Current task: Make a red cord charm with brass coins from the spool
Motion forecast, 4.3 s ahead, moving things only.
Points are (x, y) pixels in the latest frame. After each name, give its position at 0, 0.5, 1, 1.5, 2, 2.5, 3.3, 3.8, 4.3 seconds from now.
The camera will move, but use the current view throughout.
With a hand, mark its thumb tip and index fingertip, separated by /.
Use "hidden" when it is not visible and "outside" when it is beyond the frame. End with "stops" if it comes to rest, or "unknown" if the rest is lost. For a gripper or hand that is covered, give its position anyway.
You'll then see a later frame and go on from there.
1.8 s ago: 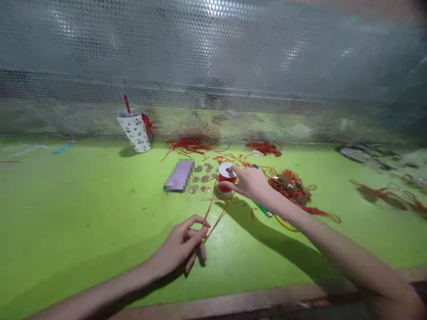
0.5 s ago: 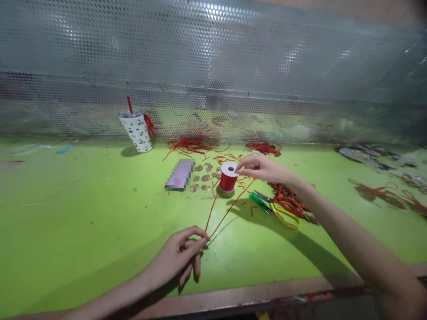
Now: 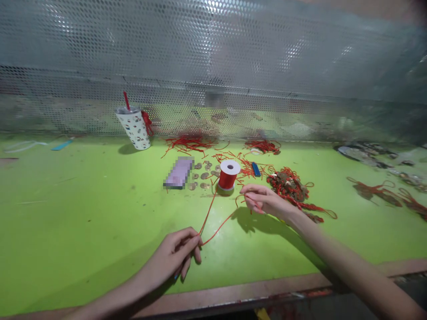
length of red cord: (202, 241) (200, 243) (205, 236) (212, 240) (213, 245) (217, 247) (219, 245) stops
left hand: (203, 237)/(200, 250) (195, 259)/(198, 271) (197, 276)/(197, 290) (205, 294)/(211, 301) (196, 307)/(212, 296) (211, 319)/(212, 317) (223, 199)/(219, 191) (229, 201)/(222, 199) (230, 200)/(222, 203)
right hand: (248, 197)/(240, 197) (228, 188)/(226, 197) (225, 188)/(222, 191) (219, 193)/(219, 200) (219, 189)/(221, 192) (218, 190)/(219, 194) (217, 191)/(222, 199) (225, 193)/(230, 203) (221, 191)/(221, 195)

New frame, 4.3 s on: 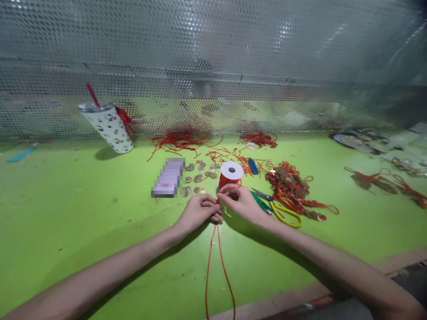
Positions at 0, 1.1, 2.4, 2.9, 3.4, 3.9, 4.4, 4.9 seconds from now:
yellow and red handled scissors: (276, 204) (276, 204) (289, 202) (292, 209) (246, 197) (243, 194) stops
left hand: (228, 205)/(219, 208) (228, 203)/(221, 207) (219, 198)/(220, 200) stops
right hand: (218, 195)/(218, 200) (221, 194)/(220, 198) (293, 209)/(293, 205) (292, 205)/(296, 236) (233, 205)/(253, 210) (229, 194)/(249, 201) (226, 197)/(246, 201) (226, 200)/(244, 199)

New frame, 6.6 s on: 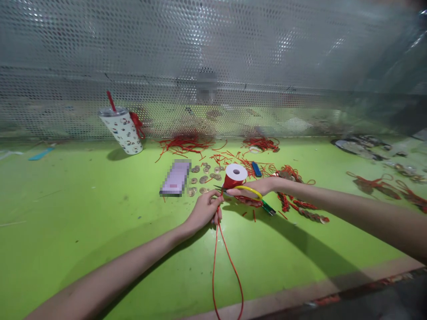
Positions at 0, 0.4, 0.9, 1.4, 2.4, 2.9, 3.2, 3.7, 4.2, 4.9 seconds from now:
white spool of red cord: (234, 177) (234, 177) (234, 177) (234, 177) (244, 154) stops
yellow and red handled scissors: (242, 193) (242, 193) (290, 202) (291, 208) stops
length of red cord: (229, 257) (229, 257) (228, 257) (228, 255) (226, 251) (226, 251) (226, 250) (230, 243) (221, 206) (228, 233)
left hand: (225, 197)/(225, 202) (226, 199)/(226, 205) (227, 198)/(225, 202) (227, 197)/(225, 202) (226, 198)/(227, 203) (224, 195)/(224, 200) (224, 196)/(225, 199) (222, 190)/(223, 194) (193, 200)/(198, 206) (216, 293)/(235, 293)
right hand: (225, 198)/(247, 202) (229, 199)/(246, 200) (281, 206)/(293, 210) (254, 186)/(256, 175) (236, 158)/(244, 147) (232, 171)/(232, 165) (217, 190)/(219, 192) (226, 179)/(221, 188) (229, 207)/(231, 214) (231, 192)/(239, 194)

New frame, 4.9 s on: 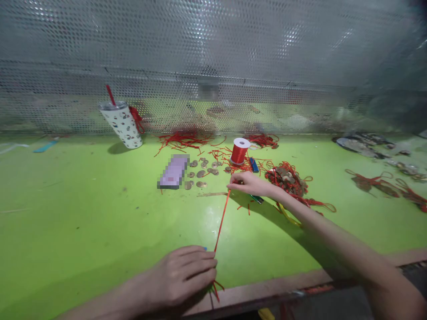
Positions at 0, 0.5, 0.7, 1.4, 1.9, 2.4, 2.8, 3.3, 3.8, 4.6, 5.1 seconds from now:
white spool of red cord: (240, 152) (240, 152) (240, 152) (240, 152) (240, 152) (240, 152) (240, 152) (240, 152) (243, 137) (248, 155) (236, 165)
length of red cord: (221, 225) (219, 232) (218, 228) (219, 240) (220, 248) (218, 253) (218, 243) (228, 233) (226, 229) stops
length of red cord: hidden hidden hidden hidden hidden hidden hidden hidden hidden (212, 217) (205, 232)
left hand: (207, 279)/(225, 280) (213, 303)/(237, 286) (216, 262)/(238, 263) (219, 216)/(224, 205) (224, 220)/(223, 198) (226, 238)/(224, 198) (226, 244)/(222, 199) (230, 230)/(223, 199) (219, 197)/(219, 179) (200, 232)/(198, 228) (221, 191)/(222, 195)
right hand: (227, 186)/(234, 189) (215, 191)/(219, 192) (215, 191)/(218, 192) (214, 182)/(216, 184) (227, 214)/(225, 216) (223, 226)/(224, 231) (236, 287)/(239, 287) (245, 162)/(250, 153) (238, 138)/(253, 126) (250, 143)/(254, 145) (233, 164)/(245, 150)

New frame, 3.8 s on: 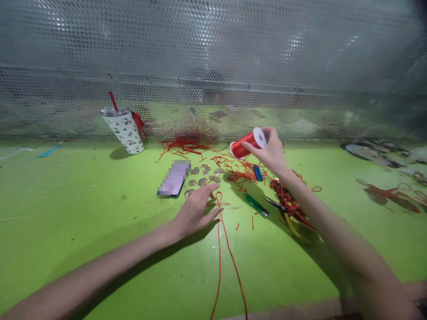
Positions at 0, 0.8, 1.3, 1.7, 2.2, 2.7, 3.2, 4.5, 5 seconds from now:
white spool of red cord: (248, 144) (253, 163) (240, 175) (247, 168) (236, 177) (251, 167) (238, 183) stops
length of red cord: hidden (214, 230) (206, 248) (211, 247) (227, 237) (212, 250) (221, 263) (195, 285) (201, 269)
left hand: (221, 208)/(222, 188) (200, 247)/(198, 242) (224, 203)/(224, 207) (206, 251)/(199, 267) (228, 220)/(222, 197) (203, 208)/(198, 227) (218, 306)/outside unknown
right hand: (242, 145)/(258, 133) (255, 151)/(259, 152) (236, 174)/(250, 159) (248, 159)/(255, 157) (237, 167)/(242, 164) (260, 151)/(254, 153) (230, 182)/(239, 169) (251, 210)/(252, 212) (221, 197)/(220, 200)

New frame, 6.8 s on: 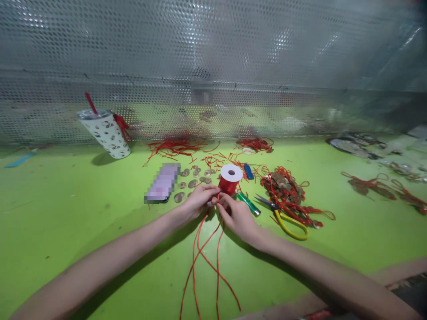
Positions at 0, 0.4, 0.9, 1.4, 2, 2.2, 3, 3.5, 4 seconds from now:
yellow and red handled scissors: (281, 214) (281, 214) (281, 213) (286, 208) (249, 214) (242, 204) (233, 199) (235, 197) (238, 197)
length of red cord: (218, 249) (223, 252) (225, 254) (224, 255) (220, 247) stops
right hand: (218, 205)/(216, 204) (231, 216)/(233, 220) (285, 212)/(284, 209) (291, 212)/(289, 208) (234, 213)/(251, 222) (228, 205)/(246, 211) (219, 200)/(234, 208) (221, 197)/(232, 206) (223, 199)/(233, 206)

